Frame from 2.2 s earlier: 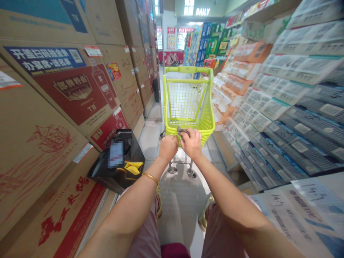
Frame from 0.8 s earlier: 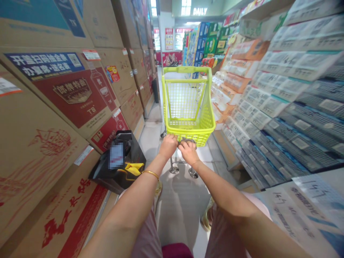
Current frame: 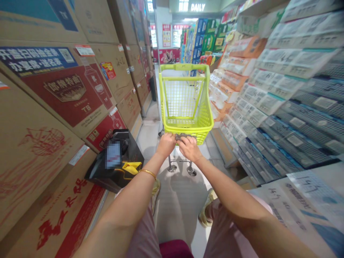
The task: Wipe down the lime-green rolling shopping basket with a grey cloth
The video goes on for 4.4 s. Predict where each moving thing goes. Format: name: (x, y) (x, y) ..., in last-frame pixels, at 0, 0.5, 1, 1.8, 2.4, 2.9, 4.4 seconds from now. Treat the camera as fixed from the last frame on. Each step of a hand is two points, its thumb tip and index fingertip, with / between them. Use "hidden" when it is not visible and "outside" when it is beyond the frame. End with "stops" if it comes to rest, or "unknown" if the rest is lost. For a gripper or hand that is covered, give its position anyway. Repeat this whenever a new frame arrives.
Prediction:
grey cloth: (184, 136) (179, 136) (182, 136) (183, 135) (180, 131) (178, 133) (174, 137)
right hand: (179, 146)/(176, 142) (180, 141)/(176, 138) (180, 145)/(177, 142) (183, 141)/(179, 138) (181, 138)/(177, 135) (180, 139)/(176, 134) (176, 142)/(172, 141)

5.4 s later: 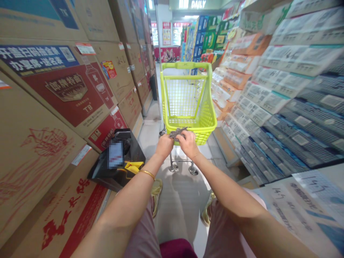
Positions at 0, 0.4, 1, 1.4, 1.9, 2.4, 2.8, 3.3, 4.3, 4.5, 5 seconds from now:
grey cloth: (178, 133) (177, 144) (176, 133) (177, 143) (176, 130) (179, 145) (178, 129) (175, 128) (178, 129) stops
left hand: (171, 140)/(173, 142) (172, 140)/(172, 141) (171, 140)/(172, 141) (172, 139)/(172, 141) (171, 140)/(173, 141) (173, 139)/(173, 143) (172, 128)/(174, 123) (172, 128)/(173, 121) (176, 130)/(177, 131) stops
right hand: (180, 139)/(175, 138) (177, 148)/(175, 147) (179, 137)/(175, 136) (178, 147)/(175, 146) (179, 135)/(176, 133) (181, 149)/(178, 147) (179, 134)/(175, 129) (174, 131)/(173, 124) (176, 130)/(176, 128) (180, 129)/(180, 128) (182, 126)/(182, 124)

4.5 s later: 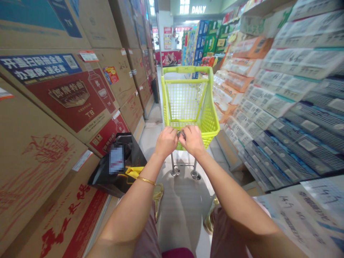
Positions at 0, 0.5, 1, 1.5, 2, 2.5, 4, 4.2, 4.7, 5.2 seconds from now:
grey cloth: (181, 134) (182, 132) (182, 134) (183, 133) (185, 135) (182, 133) (195, 135) (192, 136) (189, 136) (188, 137)
left hand: (176, 134)/(177, 136) (176, 133)/(178, 136) (176, 134)/(178, 135) (179, 134)/(179, 137) (178, 135)/(179, 136) (180, 133)/(179, 137) (177, 133)/(177, 136) (180, 134)/(180, 137) (182, 134)/(182, 138) (183, 134)/(184, 139)
right hand: (181, 134)/(181, 133) (184, 130)/(184, 128) (184, 133)/(186, 133) (183, 132)/(184, 132) (187, 132)/(190, 133) (182, 132)/(184, 133) (200, 128)/(202, 132) (195, 128)/(198, 132) (189, 133)/(191, 133) (190, 131)/(191, 130)

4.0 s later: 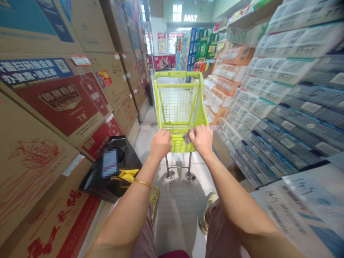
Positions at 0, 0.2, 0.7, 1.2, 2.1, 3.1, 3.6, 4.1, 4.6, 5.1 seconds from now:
grey cloth: (188, 137) (184, 137) (182, 137) (181, 138) (185, 137) (177, 138) (187, 138) (175, 141) (182, 141) (183, 138)
left hand: (170, 135)/(170, 138) (173, 136)/(173, 139) (174, 136)/(175, 140) (176, 136)/(177, 140) (175, 136)/(176, 140) (173, 137)/(174, 142) (173, 136)/(173, 140) (163, 136)/(162, 141) (174, 138)/(173, 144) (175, 138)/(175, 144)
right hand: (191, 130)/(194, 133) (187, 130)/(190, 134) (181, 135)/(184, 135) (182, 133)/(183, 132) (183, 133)/(186, 133) (174, 137)/(176, 136) (187, 133)/(189, 134) (175, 138)/(178, 138) (180, 138)/(182, 138) (179, 138)/(182, 137)

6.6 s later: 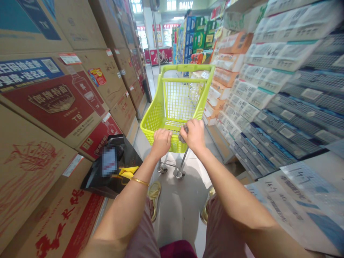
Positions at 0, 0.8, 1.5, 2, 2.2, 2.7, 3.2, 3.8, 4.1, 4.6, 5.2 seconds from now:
grey cloth: (183, 133) (177, 135) (175, 133) (181, 127) (172, 134) (180, 128) (178, 129) (172, 134) (179, 127) (173, 133) (175, 129)
left hand: (171, 133)/(171, 139) (165, 131)/(162, 138) (170, 135)/(168, 141) (169, 134)/(169, 138) (170, 135)/(170, 140) (171, 134)/(171, 140) (171, 134)/(171, 139) (169, 134)/(170, 139) (171, 133)/(171, 139) (169, 134)/(170, 139) (167, 133)/(169, 133)
right hand: (181, 127)/(182, 129) (174, 129)/(177, 132) (169, 140)/(172, 129) (176, 134)/(175, 123) (168, 138)/(168, 132) (176, 131)/(177, 128) (176, 131)/(176, 127) (168, 135)/(169, 131) (177, 128)/(177, 125) (169, 134)/(170, 131) (171, 131)/(173, 128)

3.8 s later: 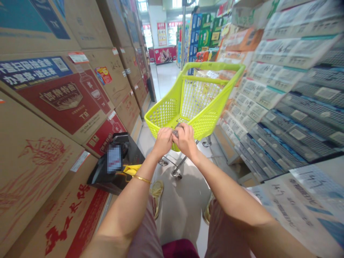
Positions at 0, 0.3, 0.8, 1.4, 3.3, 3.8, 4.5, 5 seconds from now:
grey cloth: (176, 133) (184, 126) (177, 131) (179, 128) (179, 142) (179, 138) (173, 139) (176, 142)
left hand: (173, 132)/(174, 138) (175, 132)/(175, 137) (173, 133)/(174, 137) (172, 132)/(174, 131) (170, 138)/(172, 143) (171, 138)/(172, 143) (168, 141)/(170, 141) (168, 138)/(169, 141)
right hand: (172, 134)/(174, 130) (181, 127)/(182, 124) (173, 133)/(174, 130) (176, 130)/(177, 127) (178, 145)/(175, 143) (176, 142)/(174, 139) (172, 140)/(170, 137) (176, 144)/(171, 143)

